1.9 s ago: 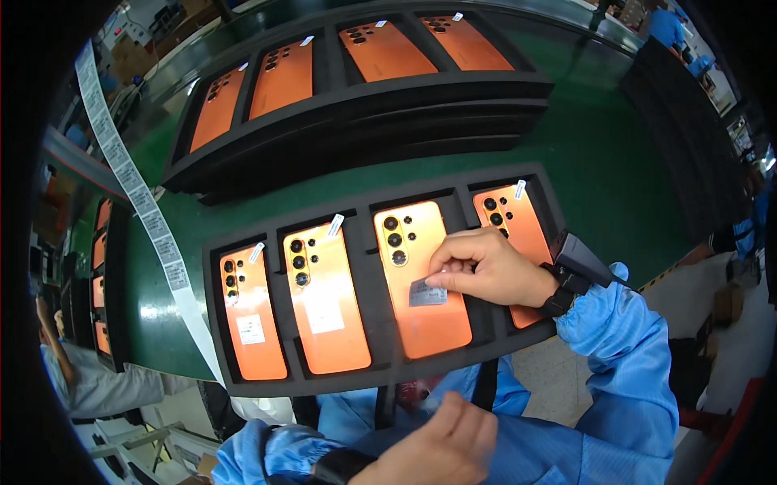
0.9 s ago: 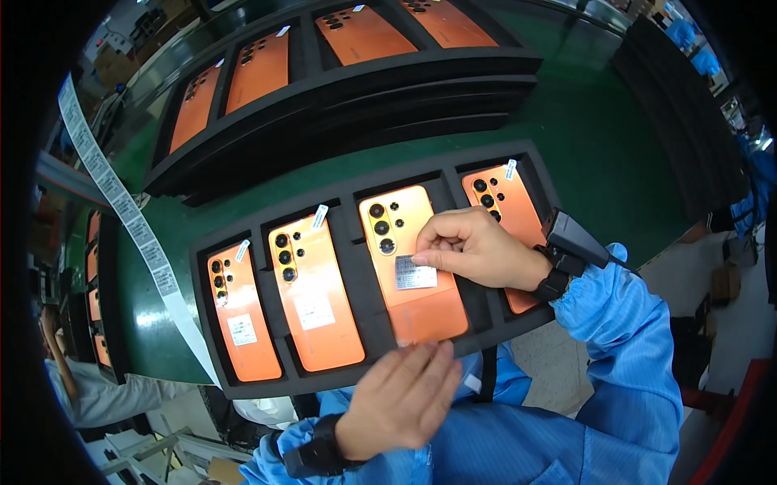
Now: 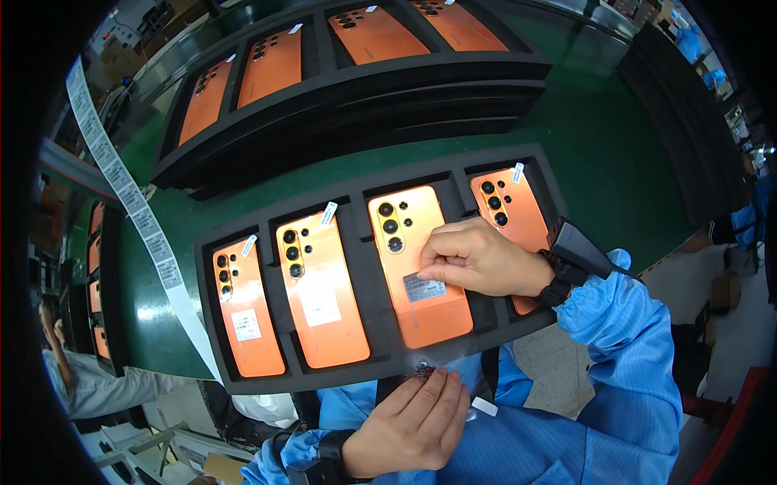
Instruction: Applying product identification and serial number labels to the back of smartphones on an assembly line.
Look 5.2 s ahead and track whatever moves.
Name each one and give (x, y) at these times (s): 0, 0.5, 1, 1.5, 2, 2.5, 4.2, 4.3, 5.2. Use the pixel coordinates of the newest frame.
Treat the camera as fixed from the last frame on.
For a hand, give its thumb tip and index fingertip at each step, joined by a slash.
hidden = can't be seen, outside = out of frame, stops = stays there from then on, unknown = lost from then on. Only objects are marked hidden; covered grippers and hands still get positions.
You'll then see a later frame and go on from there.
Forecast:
long label backing strip: (126, 188) (126, 188) (126, 188) (126, 188) (126, 188) (126, 188) (79, 191) (82, 185) (212, 122)
printed serial number label: (170, 274) (170, 274) (170, 274) (170, 274) (170, 274) (170, 274) (165, 352) (167, 366) (578, 183)
clear protective film with tab: (439, 367) (442, 366) (444, 365) (446, 361) (458, 361) (411, 263) (422, 256) stops
left hand: (450, 409)/(457, 390) (451, 409)/(458, 389) (451, 409)/(459, 389) (453, 402)/(461, 390) (458, 397)/(468, 383) (409, 218)/(400, 153) (148, 305)/(167, 301) (147, 300)/(166, 298) (524, 211)/(524, 199)
right hand: (425, 277)/(433, 268) (427, 275)/(432, 267) (426, 274)/(431, 268) (428, 276)/(434, 265) (401, 285)/(371, 208) (492, 117)/(483, 92) (184, 370)/(156, 366) (186, 376)/(153, 374) (590, 190)/(598, 183)

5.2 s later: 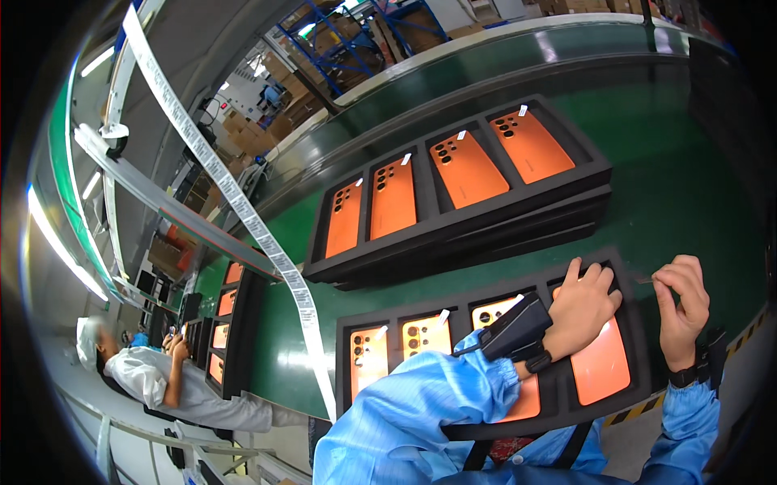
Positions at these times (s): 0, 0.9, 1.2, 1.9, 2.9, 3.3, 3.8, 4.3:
printed serial number label: (645, 279) (638, 288) (628, 274) (594, 351) stops
clear protective film with tab: (595, 346) (600, 340) (600, 338) (592, 413) stops
left hand: (605, 307)/(608, 294) (599, 290)/(594, 274) (586, 288)/(586, 279) outside/(595, 484) outside/(595, 479) stops
right hand: (655, 283)/(660, 277) (647, 294)/(651, 286) (640, 278)/(642, 271) (594, 347)/(600, 341) unknown

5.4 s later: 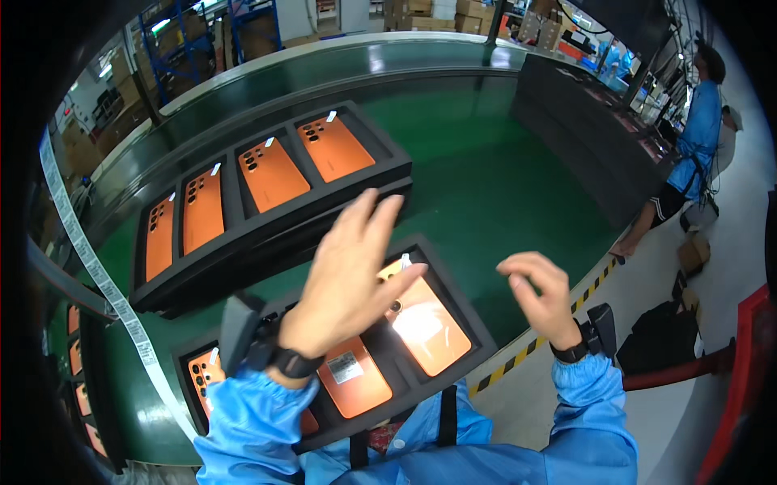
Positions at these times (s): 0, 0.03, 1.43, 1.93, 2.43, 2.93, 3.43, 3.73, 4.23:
black foam tray of orange phones: (237, 194) (237, 194) (275, 298) (320, 359) (304, 364) (305, 350) (305, 351) (300, 352) (300, 370)
clear protective film with tab: hidden hidden (197, 334) (236, 384) (212, 394) (210, 384) (216, 390) (220, 394) (227, 400)
clear protective film with tab: hidden hidden (245, 312) (289, 369) (266, 378) (265, 366) (262, 374) (261, 378) (258, 388)
left hand: (407, 271)/(390, 203) (398, 270)/(379, 199) (150, 393)/(145, 377) (211, 427)/(193, 394) (201, 436)/(197, 412) (203, 439)/(181, 399) (225, 439)/(217, 416) (228, 434)/(216, 409) (157, 383)/(136, 359)
right hand: (514, 275)/(507, 264) (508, 290)/(499, 279) (355, 371)/(349, 351) (459, 347)/(468, 319) (472, 303)/(463, 278) (474, 306)/(457, 271) (472, 331)/(459, 279) (473, 319)/(462, 270) (413, 251)/(395, 233)

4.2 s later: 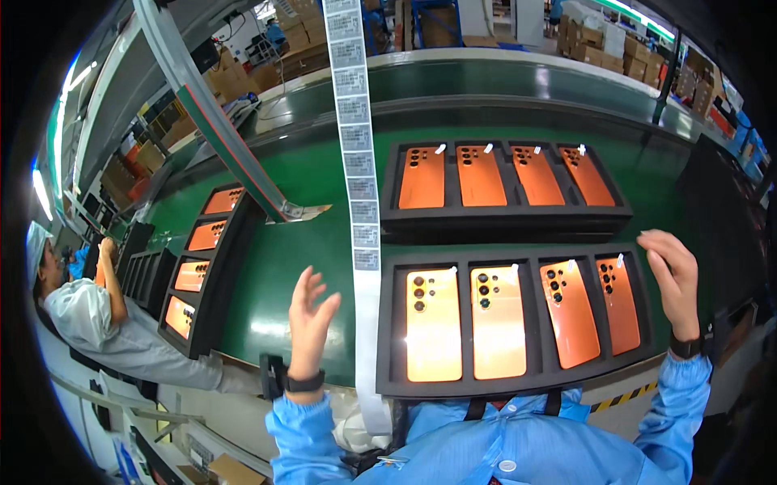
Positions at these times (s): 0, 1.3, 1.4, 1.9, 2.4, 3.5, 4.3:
long label backing strip: (361, 194) (342, 232) (347, 228) (360, 249) stops
printed serial number label: (367, 259) (357, 314) (359, 310) (493, 269) (467, 274) (476, 273) (479, 267)
printed serial number label: (365, 236) (351, 286) (356, 283) (362, 248) stops
clear protective film with tab: (433, 325) (433, 325) (433, 325) (433, 325) (433, 325) (433, 325) (456, 308)
left hand: (339, 297)/(313, 268) (344, 285)/(362, 295) (342, 279)/(360, 290) (413, 295)/(414, 272) (446, 288)/(437, 278) (449, 289)/(443, 276) (447, 274)/(443, 265)
right hand: (646, 257)/(639, 243) (370, 309)/(362, 300) (375, 311)/(366, 303) (503, 268)/(505, 251) (493, 268)/(489, 262) (503, 262)/(499, 261) (505, 259)/(502, 257)

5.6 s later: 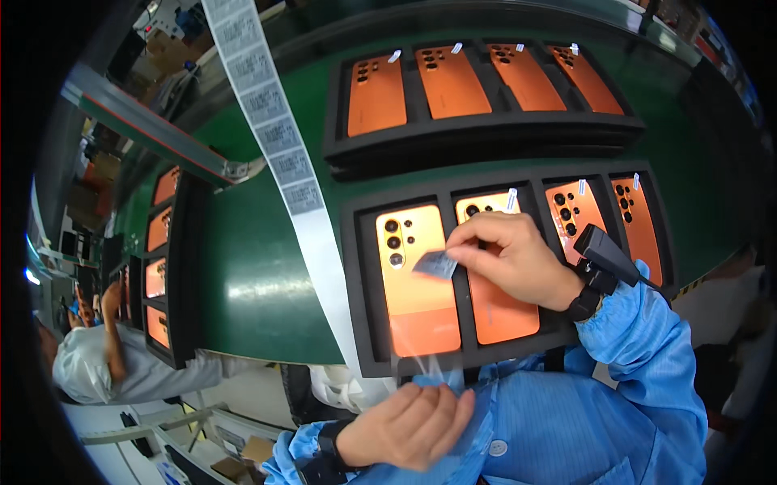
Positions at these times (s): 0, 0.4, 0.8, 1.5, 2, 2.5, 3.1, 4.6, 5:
long label backing strip: (291, 170) (291, 170) (291, 170) (291, 170) (291, 170) (291, 170) (291, 170) (263, 140) (249, 120)
printed serial number label: (435, 264) (419, 304) stops
printed serial number label: (301, 198) (301, 198) (301, 198) (301, 198) (301, 198) (301, 198) (301, 198) (295, 219) (294, 254)
clear protective film with tab: (430, 361) (441, 383) (443, 382) (442, 380) (441, 379) (441, 379) (427, 349) (422, 323) (422, 323)
left hand: (442, 405)/(460, 391) (459, 432)/(481, 416) (457, 433)/(481, 416) (458, 429)/(486, 411) (460, 427)/(484, 410) (459, 427)/(482, 411) (437, 421)/(488, 403) (303, 234)/(329, 237) (286, 247)/(313, 244)
right hand: (453, 257)/(453, 250) (430, 291)/(438, 286) unknown

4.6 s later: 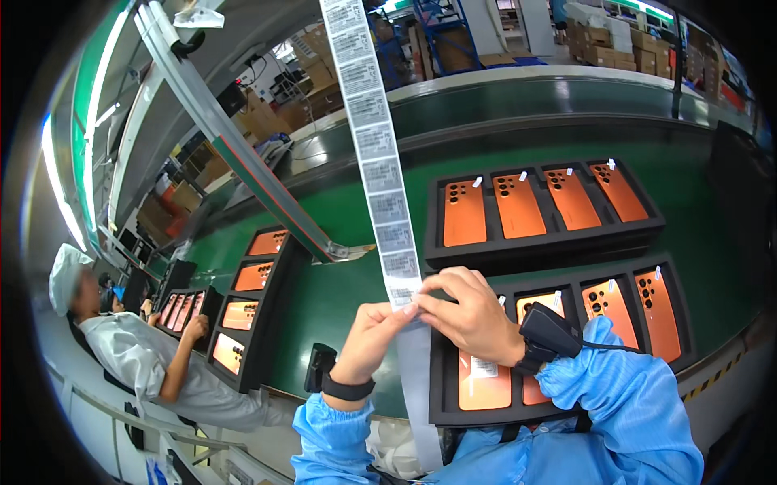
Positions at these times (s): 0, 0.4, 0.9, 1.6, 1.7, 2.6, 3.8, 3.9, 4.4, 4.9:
long label backing strip: (392, 236) (386, 222) (400, 262) stops
printed serial number label: (404, 295) (405, 316) (493, 306) (596, 286) (593, 287) (545, 355) (540, 363) (539, 362) (538, 364) hidden
clear protective film with tab: (543, 309) (543, 309) (543, 309) (543, 349) (544, 349) (540, 410) (538, 409) (538, 409) (542, 403) (555, 347)
left hand: (407, 306)/(423, 311) (393, 313)/(412, 315) (419, 286)/(390, 250) (547, 313)/(550, 296) (548, 310)/(549, 296) (550, 472)/(544, 465) (547, 482)/(545, 468) (547, 481)/(546, 468) (559, 471)/(552, 460) (548, 370)/(555, 360)
right hand: (426, 318)/(419, 298) (429, 333)/(413, 319) (536, 321)/(532, 304) (606, 288)/(609, 281) (602, 290)/(604, 281) (550, 351)/(554, 346) (541, 357)/(551, 355) (541, 357)/(551, 355) (540, 361)/(547, 354) (539, 318)/(540, 293)

